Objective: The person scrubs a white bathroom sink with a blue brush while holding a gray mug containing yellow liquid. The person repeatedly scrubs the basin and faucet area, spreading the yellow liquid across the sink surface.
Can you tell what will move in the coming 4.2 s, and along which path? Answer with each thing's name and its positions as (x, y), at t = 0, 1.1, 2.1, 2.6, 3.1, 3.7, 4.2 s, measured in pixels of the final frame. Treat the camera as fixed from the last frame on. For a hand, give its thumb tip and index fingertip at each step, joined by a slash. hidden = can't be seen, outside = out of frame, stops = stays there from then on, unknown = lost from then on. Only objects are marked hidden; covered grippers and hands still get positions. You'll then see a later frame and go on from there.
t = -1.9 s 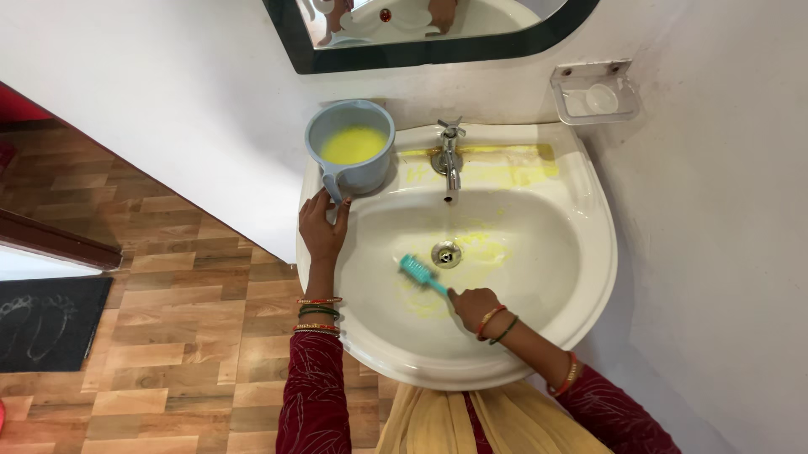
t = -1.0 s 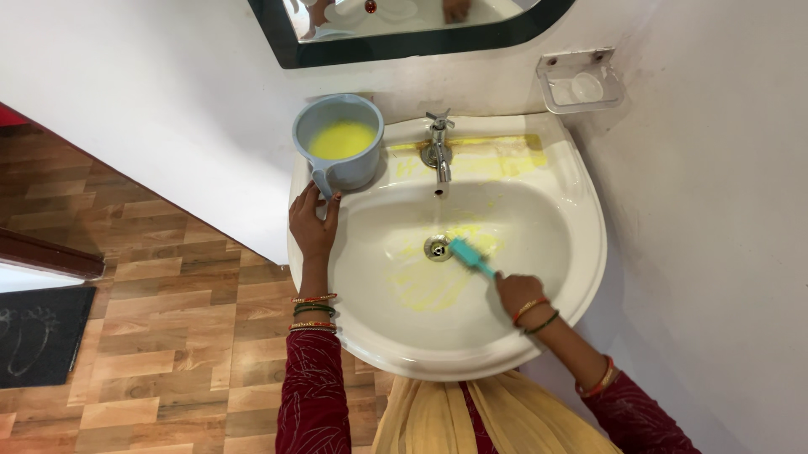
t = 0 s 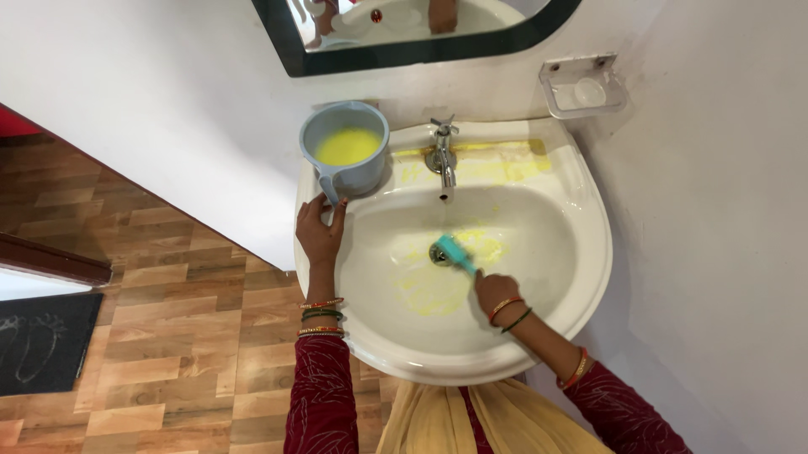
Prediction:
turquoise scrub brush: (468, 266) (456, 248) (475, 222) (485, 227) (475, 220) (478, 226) (473, 231)
right hand: (489, 293)/(481, 267) (484, 257)/(466, 244) (500, 217)/(488, 214) (515, 228)/(509, 226) (505, 223)/(498, 218) (505, 231)/(505, 229) (500, 233)/(500, 232)

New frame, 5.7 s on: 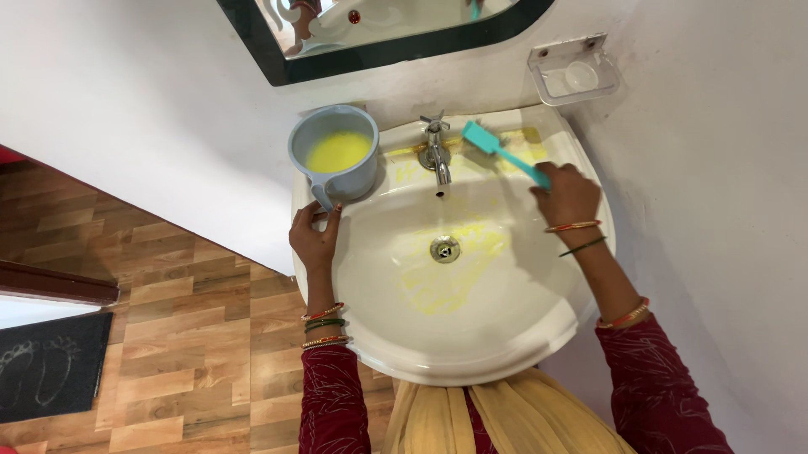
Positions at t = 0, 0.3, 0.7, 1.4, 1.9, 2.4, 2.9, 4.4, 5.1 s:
turquoise scrub brush: (509, 156) (488, 158) (489, 153) (514, 157) (525, 172) (539, 175) (550, 168) (493, 166) (473, 164)
right hand: (533, 190)/(539, 171) (506, 177)/(508, 175) (510, 165)/(513, 165) (525, 171)/(535, 172) (535, 200)/(544, 195) (549, 201)/(557, 196) (553, 190)/(562, 192) (497, 192)/(505, 189) (489, 185)/(493, 177)

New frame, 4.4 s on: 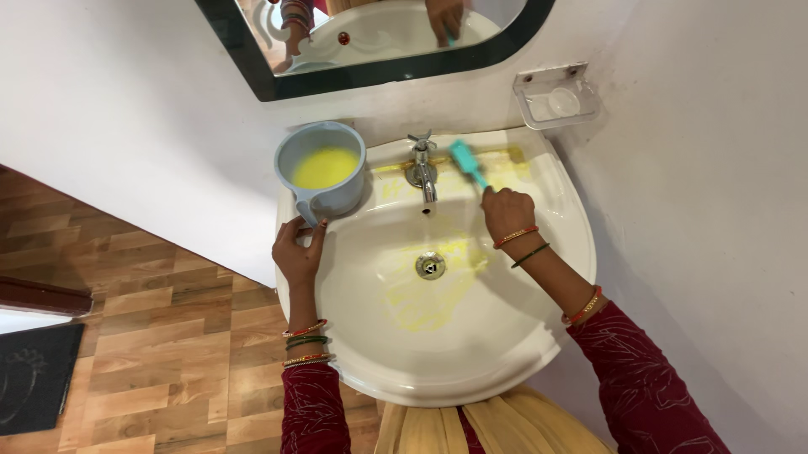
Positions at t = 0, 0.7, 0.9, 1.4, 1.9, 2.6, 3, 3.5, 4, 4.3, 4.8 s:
turquoise scrub brush: (481, 180) (462, 178) (519, 168) (532, 184) (497, 190) (517, 186) (483, 204) (478, 204) (465, 198) (489, 183) (518, 172)
right hand: (485, 206)/(493, 203) (477, 199)/(482, 191) (527, 191)/(536, 192) (539, 206)/(544, 206) (516, 208)/(517, 202) (532, 210)/(531, 204) (511, 229)/(504, 212) (500, 229)/(495, 214) (489, 222)/(482, 207) (509, 215)/(508, 204) (540, 195)/(537, 190)

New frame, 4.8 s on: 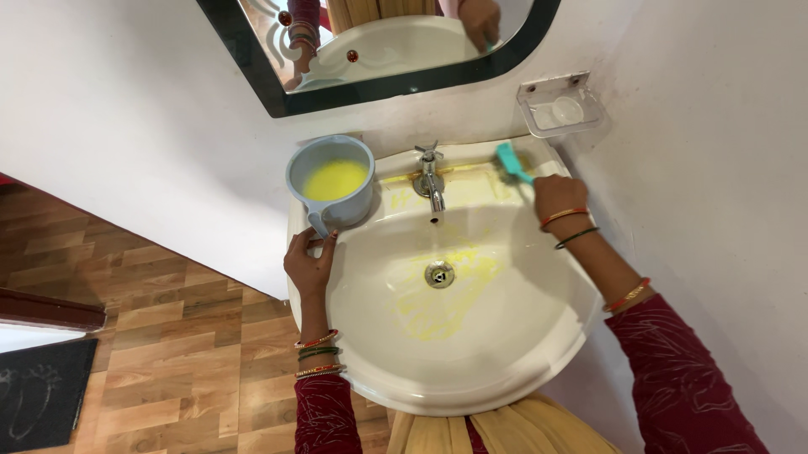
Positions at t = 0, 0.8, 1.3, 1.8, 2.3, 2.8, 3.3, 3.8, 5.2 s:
turquoise scrub brush: (525, 178) (497, 194) (491, 188) (528, 187) (520, 192) (528, 185) (525, 181) (478, 196) (500, 190)
right hand: (548, 200)/(544, 195) (517, 222)/(514, 207) (499, 217)/(499, 203) (538, 209)/(538, 196) (534, 224)/(529, 201) (542, 217)/(539, 195) (542, 210)/(536, 194) (500, 221)/(497, 208) (517, 227)/(511, 202)

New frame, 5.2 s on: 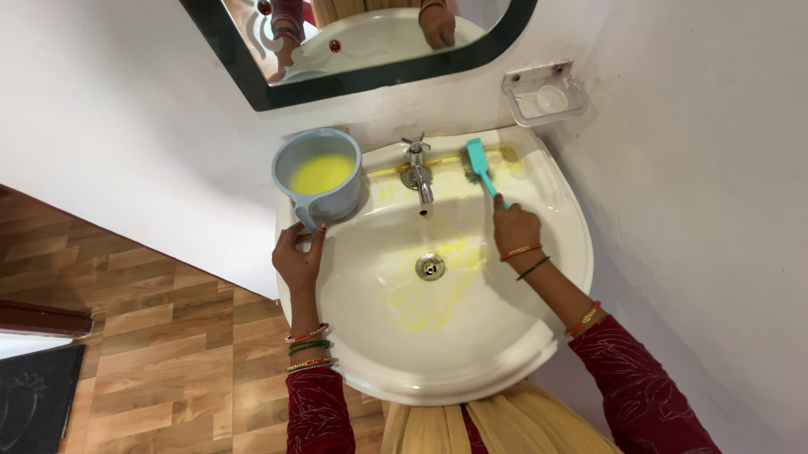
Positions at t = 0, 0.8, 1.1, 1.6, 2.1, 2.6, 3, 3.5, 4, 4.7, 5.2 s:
turquoise scrub brush: (487, 183) (457, 179) (518, 173) (508, 194) (485, 214) (480, 217) (460, 204) (451, 185) (451, 188) (514, 199) (499, 191)
right hand: (505, 219)/(498, 194) (481, 198)/(473, 185) (537, 201)/(532, 185) (534, 230)/(523, 203) (510, 250)/(497, 227) (502, 251)/(492, 228) (486, 236)/(476, 211) (479, 208)/(471, 192) (479, 212)/(469, 193) (540, 230)/(533, 214) (519, 222)/(515, 204)

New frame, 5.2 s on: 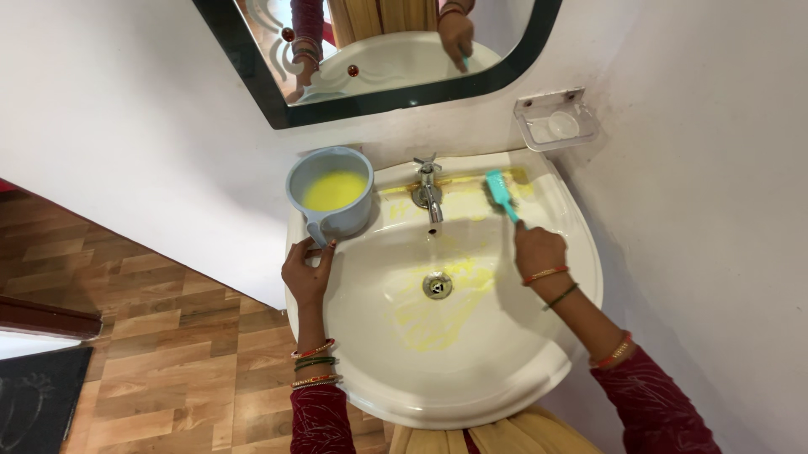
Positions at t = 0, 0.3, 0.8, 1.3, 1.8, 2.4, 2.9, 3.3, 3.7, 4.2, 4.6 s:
turquoise scrub brush: (510, 211) (536, 203) (535, 198) (537, 208) (531, 197) (533, 195) (479, 198) (527, 191) (529, 210) (503, 196) (531, 195)
right hand: (530, 242)/(526, 225) (551, 242)/(552, 225) (552, 238)/(551, 222) (555, 244)/(554, 232) (545, 236)/(546, 216) (548, 233)/(547, 220) (496, 228)/(492, 212) (546, 219)/(540, 207) (560, 244)/(552, 233) (523, 217)/(523, 213) (548, 223)/(545, 219)

